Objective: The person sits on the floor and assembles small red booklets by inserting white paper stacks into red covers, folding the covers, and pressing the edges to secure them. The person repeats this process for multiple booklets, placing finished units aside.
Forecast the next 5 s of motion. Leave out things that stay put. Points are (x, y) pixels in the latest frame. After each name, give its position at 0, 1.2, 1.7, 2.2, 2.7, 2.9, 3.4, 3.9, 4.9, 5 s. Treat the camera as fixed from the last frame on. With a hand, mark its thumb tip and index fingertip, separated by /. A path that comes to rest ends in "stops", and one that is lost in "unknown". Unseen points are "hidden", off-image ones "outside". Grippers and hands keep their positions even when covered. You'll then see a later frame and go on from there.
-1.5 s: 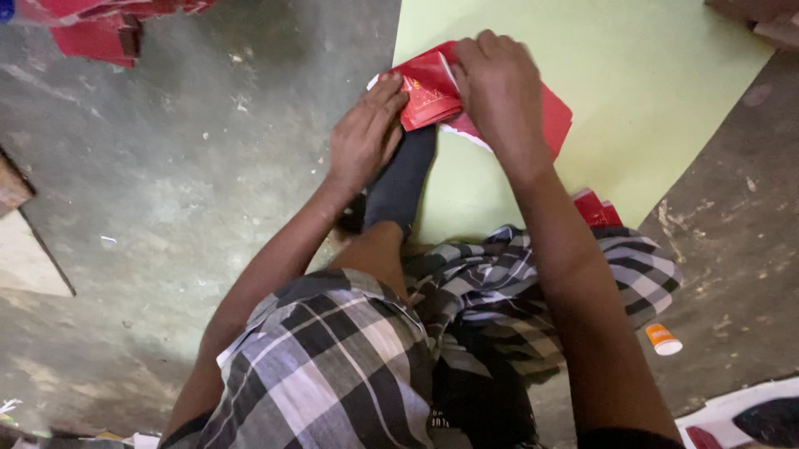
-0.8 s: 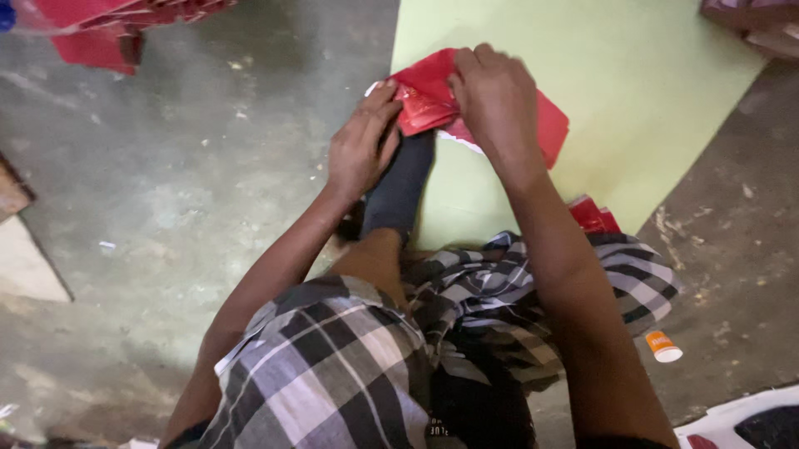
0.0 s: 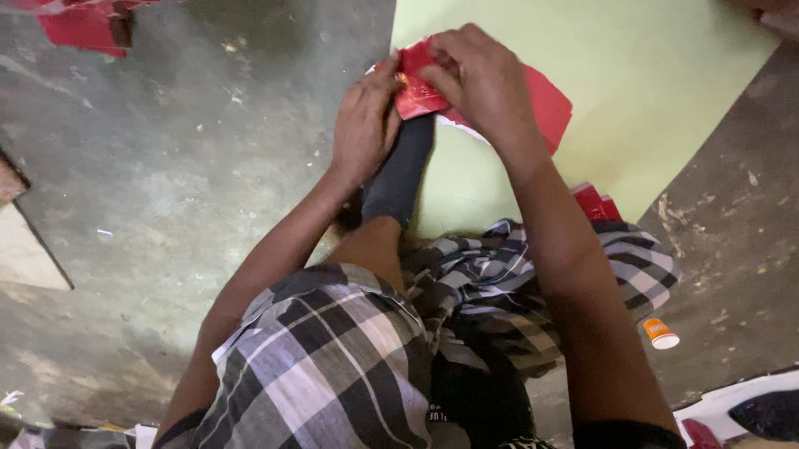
stack of long red paper sheets with white tabs: (449, 94) (467, 82) (436, 59) (479, 93) (471, 83) (487, 103) (512, 130) (492, 102) (451, 93) (460, 91)
left hand: (397, 105)/(394, 71) (415, 75)/(410, 35) (434, 72)/(413, 11) (448, 98)/(461, 64) (473, 93)/(447, 71) (492, 114)/(476, 89) (496, 137)/(504, 125) (463, 135)/(482, 93) (443, 72)/(449, 63) (443, 68)/(450, 58)
right hand: (436, 71)/(443, 50) (438, 123)/(437, 64) (442, 72)/(474, 39) (449, 122)/(490, 83) (517, 21)/(476, 37) (553, 49)/(523, 52) (555, 129)/(617, 84) (549, 116)/(593, 79) (454, 134)/(492, 76) (531, 110)/(568, 54)

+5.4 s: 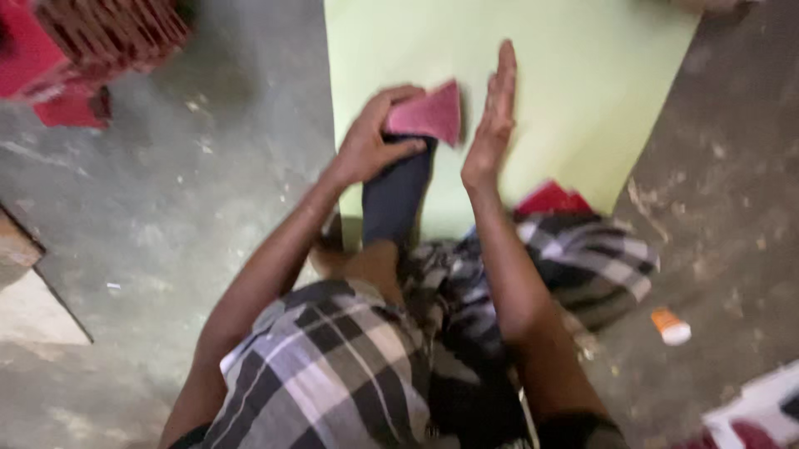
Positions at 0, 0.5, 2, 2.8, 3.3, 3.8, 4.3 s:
stack of long red paper sheets with white tabs: (424, 116) (459, 121) (404, 114) (430, 116) (426, 91) (604, 126) (691, 192)
left hand: (424, 146)/(419, 93) (452, 138)/(444, 107) (404, 133)/(398, 89) (407, 89)/(407, 88) (420, 111)/(410, 84) (576, 165)/(569, 125) (657, 183)/(675, 162)
right hand: (497, 127)/(492, 47) (530, 46)/(492, 69) (410, 154)/(441, 93) (486, 78)/(458, 69) (499, 74)/(437, 61) (711, 101)/(642, 100) (754, 221)/(708, 171)

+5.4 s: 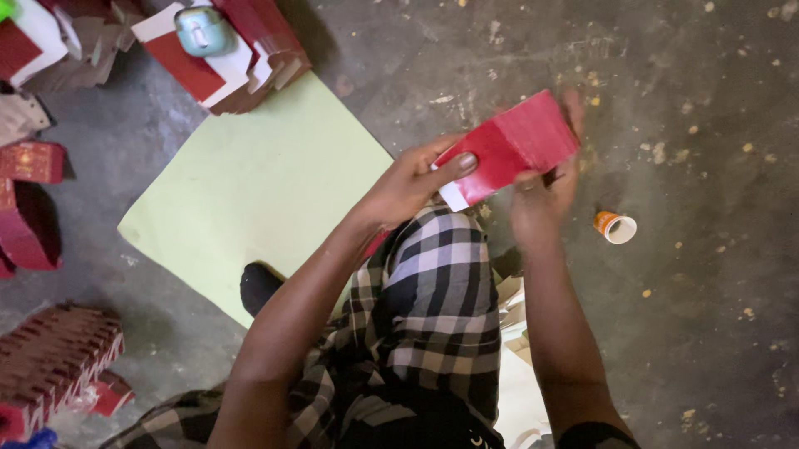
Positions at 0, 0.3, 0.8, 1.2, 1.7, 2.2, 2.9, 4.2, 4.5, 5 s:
stack of long red paper sheets with white tabs: (506, 150) (495, 149) (515, 125) (547, 23) (537, 13) (535, 14) (535, 17) outside stops
stack of red gold-printed cards with flaps: (376, 243) (376, 243) (376, 243) (376, 243) (376, 243) (376, 243) (376, 243) (301, 246) (280, 243) (297, 231)
left hand: (470, 162)/(486, 145) (471, 161)/(483, 146) (487, 136)/(489, 135) unknown
right hand: (517, 176)/(562, 110) (511, 148)/(537, 126) (517, 135)/(522, 128) (548, 19)/(553, 18) (541, 4)/(555, 12) (545, 1)/(560, 1) (567, 54)/(568, 66) (338, 252)/(335, 211) (323, 221)/(315, 201) (319, 220)/(304, 198)

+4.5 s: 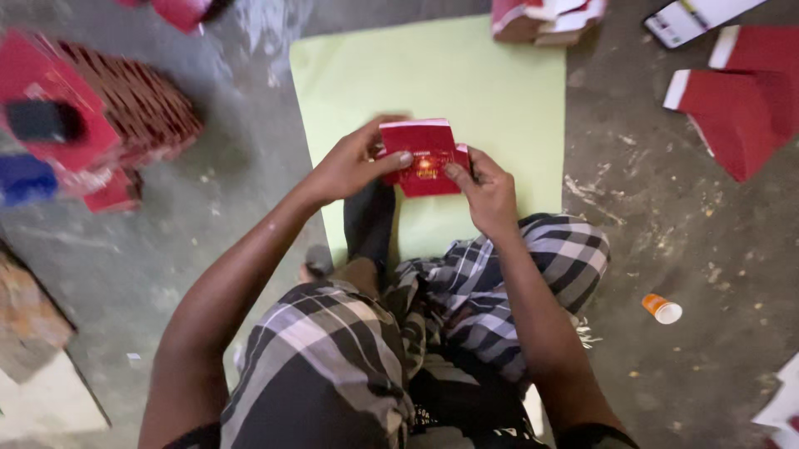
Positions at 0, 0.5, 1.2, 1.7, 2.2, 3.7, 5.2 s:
stack of red gold-printed cards with flaps: (423, 158) (409, 153) (410, 149) (395, 135) (409, 148) (410, 147) (405, 143)
left hand: (414, 154)/(412, 116) (397, 165)/(400, 144) (402, 158)/(376, 137) (409, 167)/(399, 161) (403, 184)/(409, 172) (408, 190)/(414, 167) (393, 168)/(367, 128)
right hand: (448, 167)/(450, 146) (426, 164)/(432, 137) (435, 162)/(434, 160) (431, 197)/(421, 188) (442, 176)/(450, 158) (423, 195)/(431, 214) (416, 210)/(416, 205)

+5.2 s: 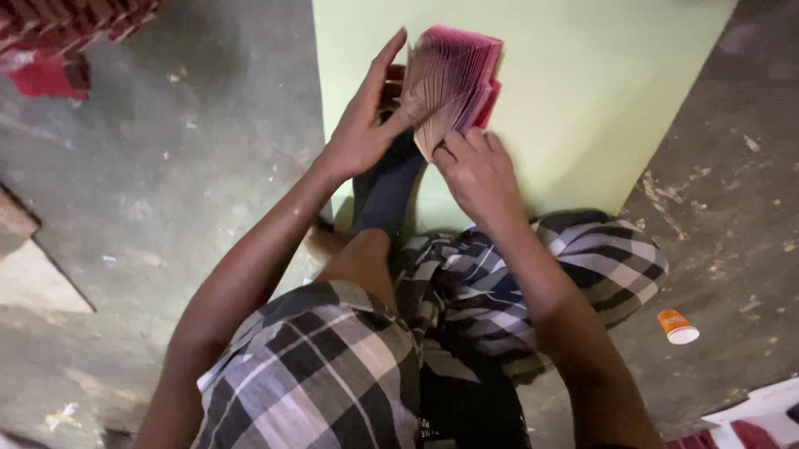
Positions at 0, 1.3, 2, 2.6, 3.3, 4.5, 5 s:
left hand: (425, 104)/(402, 36) (416, 91)/(416, 54) (421, 87)/(426, 50) (422, 79)/(424, 39) (426, 73)/(420, 23) (413, 92)/(414, 50) (417, 87)/(418, 47)

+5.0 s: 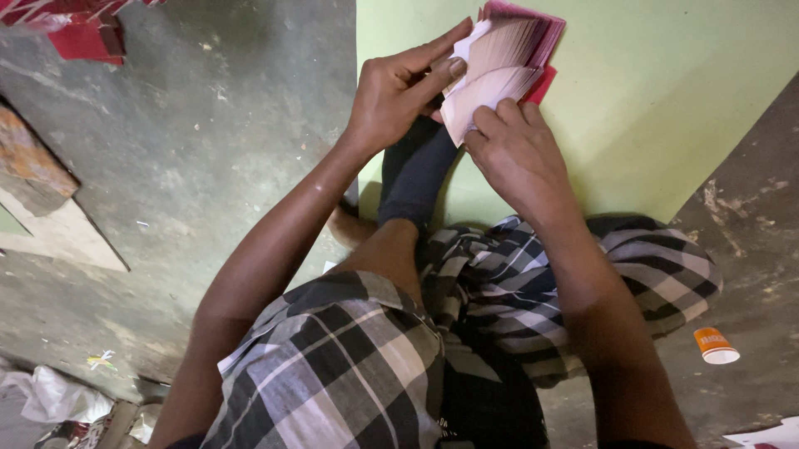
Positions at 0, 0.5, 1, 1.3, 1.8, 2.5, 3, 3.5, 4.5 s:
left hand: (460, 68)/(464, 23) (462, 61)/(471, 17) (468, 59)/(477, 18) (469, 58)/(479, 23) (473, 57)/(483, 14) (477, 50)/(488, 12) (484, 48)/(492, 10) (489, 48)/(499, 7) (497, 47)/(505, 9)

